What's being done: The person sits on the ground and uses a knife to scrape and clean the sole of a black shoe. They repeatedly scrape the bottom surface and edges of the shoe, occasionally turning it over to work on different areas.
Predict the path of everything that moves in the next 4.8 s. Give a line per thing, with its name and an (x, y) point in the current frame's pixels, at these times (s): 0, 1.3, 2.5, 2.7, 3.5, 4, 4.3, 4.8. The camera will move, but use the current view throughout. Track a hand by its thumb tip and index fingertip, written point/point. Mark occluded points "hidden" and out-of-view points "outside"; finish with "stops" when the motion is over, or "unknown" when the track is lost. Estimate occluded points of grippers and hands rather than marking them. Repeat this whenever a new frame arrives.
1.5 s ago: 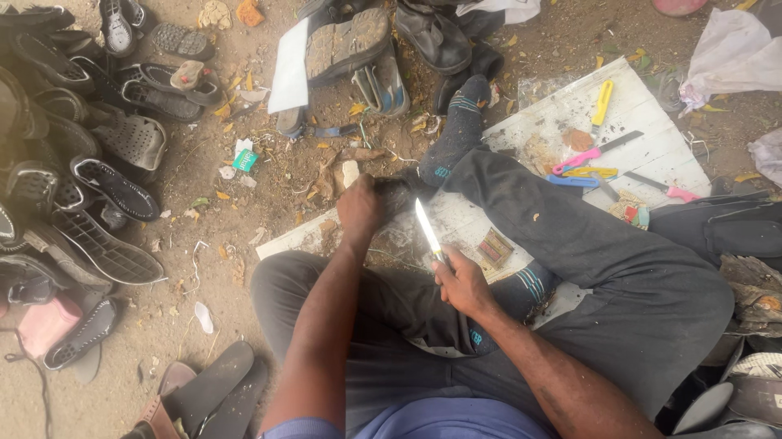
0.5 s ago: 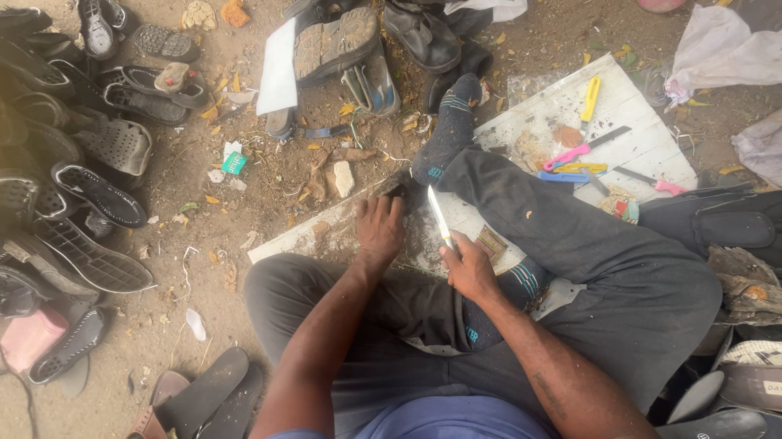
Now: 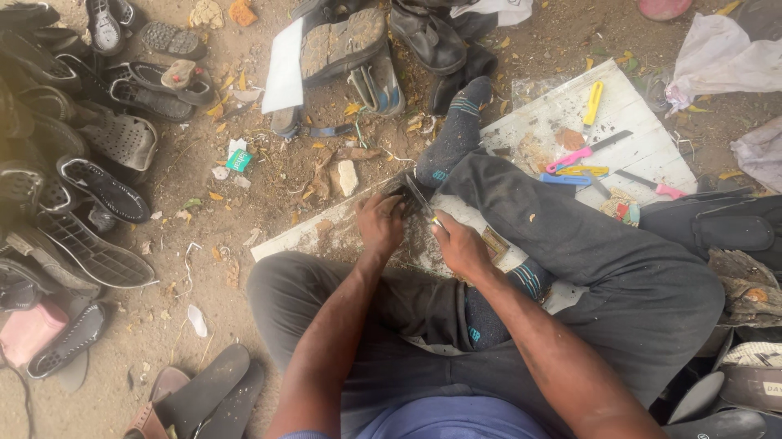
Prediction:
yellow-handled knife: (429, 212) (404, 187) (425, 224) (436, 219) (409, 249) (411, 233) (400, 256) (407, 276)
right hand: (435, 228)/(439, 211) (416, 212)/(418, 194) (432, 238)/(432, 224) (441, 223)/(435, 210) (413, 261)/(412, 249) (409, 239)/(404, 239) (404, 272)/(409, 259) (414, 291)/(412, 278)

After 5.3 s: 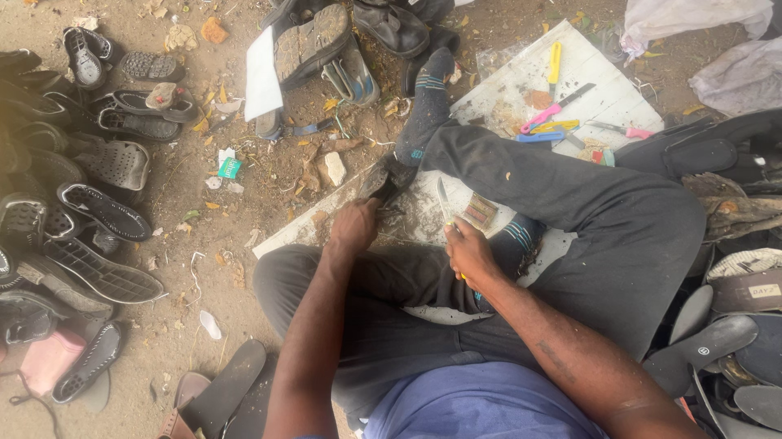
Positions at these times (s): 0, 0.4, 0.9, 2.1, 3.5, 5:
yellow-handled knife: (448, 217) (456, 218) (423, 206) (415, 213) (430, 199) (402, 208)
small black shoe (its sole): (390, 183) (404, 187) (398, 172) (407, 173) (385, 191) (383, 189)
left hand: (377, 214)/(375, 212) (423, 202)/(421, 200) (414, 180)/(409, 193) (402, 166)/(403, 163) (413, 182)/(410, 183) (375, 161)/(380, 166)
right hand: (447, 229)/(450, 218) (452, 228)/(447, 224) (422, 210)/(423, 205) (414, 226)/(416, 216) (430, 207)/(433, 201) (399, 211)/(402, 210)

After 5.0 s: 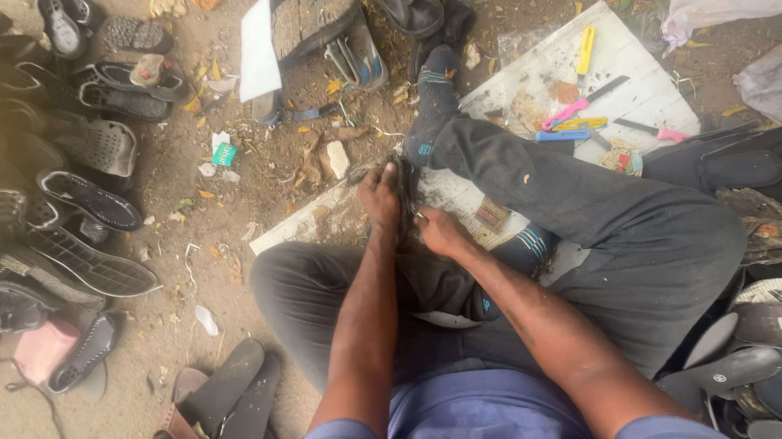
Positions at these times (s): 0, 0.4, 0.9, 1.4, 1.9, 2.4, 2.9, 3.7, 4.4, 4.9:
yellow-handled knife: (418, 216) (423, 244) (432, 197) (435, 200) (444, 219) (437, 214) (430, 226) (422, 234) (431, 229) (446, 221)
small black shoe (its sole): (397, 195) (391, 193) (402, 186) (399, 186) (402, 193) (402, 189) (404, 184) (408, 177) (417, 177) (415, 171)
black shoe upper: hidden hidden hidden hidden hidden hidden (383, 181) (387, 184) (384, 182) (384, 198)
left hand: (389, 164)/(394, 169) (405, 181)/(387, 167) (404, 166)/(384, 176) (391, 170)/(382, 178) (387, 172)/(382, 181) (384, 171)/(381, 183) (376, 167)/(375, 176) (366, 166)/(374, 179) (373, 168)/(387, 176) (366, 194)/(336, 171)
right hand: (415, 221)/(417, 218) (425, 253)/(427, 250) (431, 204)/(433, 195) (443, 216)/(442, 204) (447, 230)/(447, 222) (443, 229)/(440, 215) (434, 239)/(440, 238) (418, 244)/(422, 241) (426, 241)/(429, 236) (448, 242)/(451, 227)

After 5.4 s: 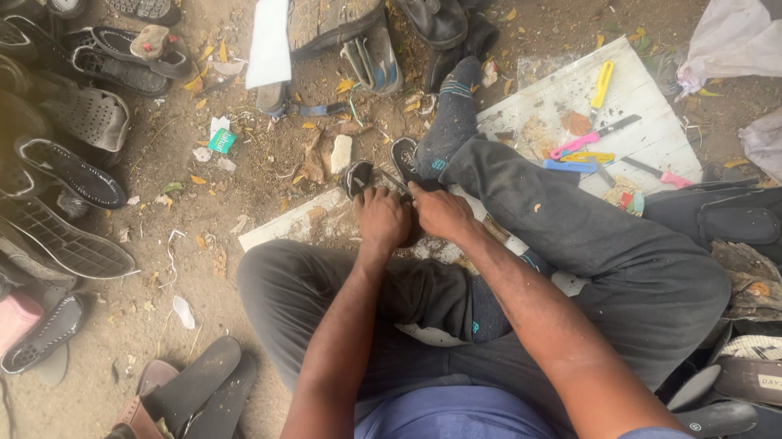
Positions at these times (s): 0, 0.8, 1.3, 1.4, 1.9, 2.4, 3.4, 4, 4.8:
yellow-handled knife: (411, 184) (430, 231) (411, 210) (423, 219) (450, 233) (429, 218) (441, 215) (452, 223) (464, 221)
black shoe upper: (370, 193) (367, 210) (356, 210) (355, 214) (348, 208) (352, 224) (350, 194) (354, 181) hidden
left hand: (407, 200)/(398, 193) (400, 213)/(391, 207) (391, 220)/(383, 214) (391, 222)/(385, 216) (378, 220)/(375, 212) (393, 246)/(402, 237) (419, 185)/(406, 165) (370, 183)/(359, 186) (429, 196)/(414, 199)
right hand: (417, 200)/(414, 179) (440, 247)/(438, 227) (435, 228)/(423, 205) (446, 240)/(438, 217) (465, 259)/(461, 232) (457, 246)/(443, 218) (446, 226)/(441, 208) (459, 238)/(458, 220) (469, 236)/(468, 220)

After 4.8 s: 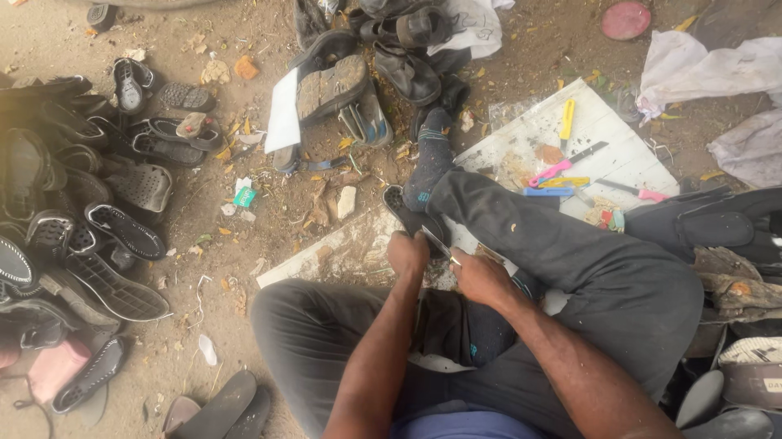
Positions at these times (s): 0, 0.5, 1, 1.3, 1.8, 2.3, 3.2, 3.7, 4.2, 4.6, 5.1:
yellow-handled knife: (448, 255) (449, 246) (426, 254) (426, 248) (443, 237) (274, 396) (444, 262) (449, 260) (435, 265) (383, 233) (386, 231)
small black shoe (its sole): (415, 219) (322, 239) hidden hidden hidden hidden hidden hidden hidden hidden hidden
black shoe with dusty tan sole: (331, 88) (331, 88) (335, 77) (290, 81) (346, 206) (371, 210) (387, 218) (390, 218) (383, 216) (383, 210) (384, 207)
left hand: (419, 235)/(406, 239) (301, 228)/(304, 230) (378, 76)/(342, 49) (286, 77)/(283, 78) (319, 235)/(291, 231) (374, 243)/(366, 206) (389, 258)/(381, 231) (396, 264)/(400, 253) (382, 241)/(382, 250) (381, 246)/(382, 245) (380, 246)/(384, 241)
right hand: (453, 268)/(454, 254) (452, 256)/(452, 238) (433, 264)/(433, 248) (438, 261)/(436, 244) (445, 251)/(449, 234) (293, 417)/(273, 395) (452, 291)/(443, 267) (454, 281)/(439, 266) (441, 280)/(443, 266) (402, 248)/(399, 230) (410, 249)/(406, 227)

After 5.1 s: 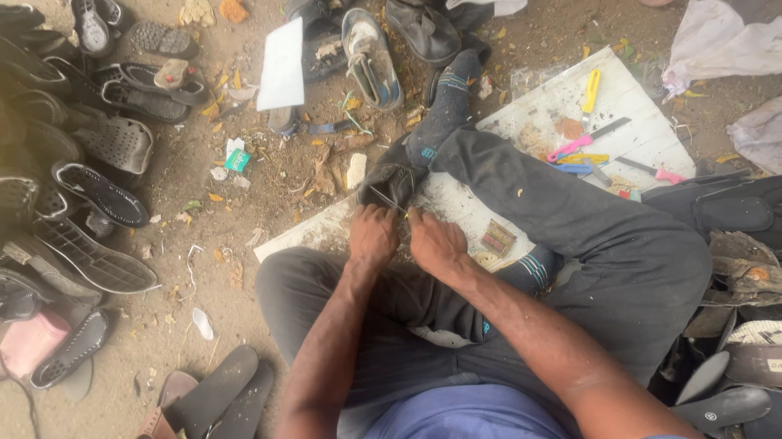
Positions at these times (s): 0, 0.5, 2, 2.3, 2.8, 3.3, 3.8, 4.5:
yellow-handled knife: (397, 206) (421, 228) (428, 267) (442, 273) (457, 274) (445, 260) (442, 273) (457, 267)
black shoe with dusty tan sole: (391, 180) (390, 182) (402, 191) (419, 200) (434, 194) (438, 195) (442, 200) (430, 202)
left hand: (391, 222)/(394, 216) (391, 211)/(386, 211) (413, 218)/(409, 215) (424, 215)/(427, 215) (445, 215)/(450, 214) (443, 210)/(448, 214) (438, 206)/(443, 210) (436, 242)/(433, 239)
right hand: (423, 225)/(419, 202) (439, 247)/(436, 224) (425, 275)/(428, 281) (435, 278)/(437, 274) (454, 288)/(457, 283) (442, 265)/(440, 265) (436, 273)/(433, 273) (451, 275)/(455, 285)

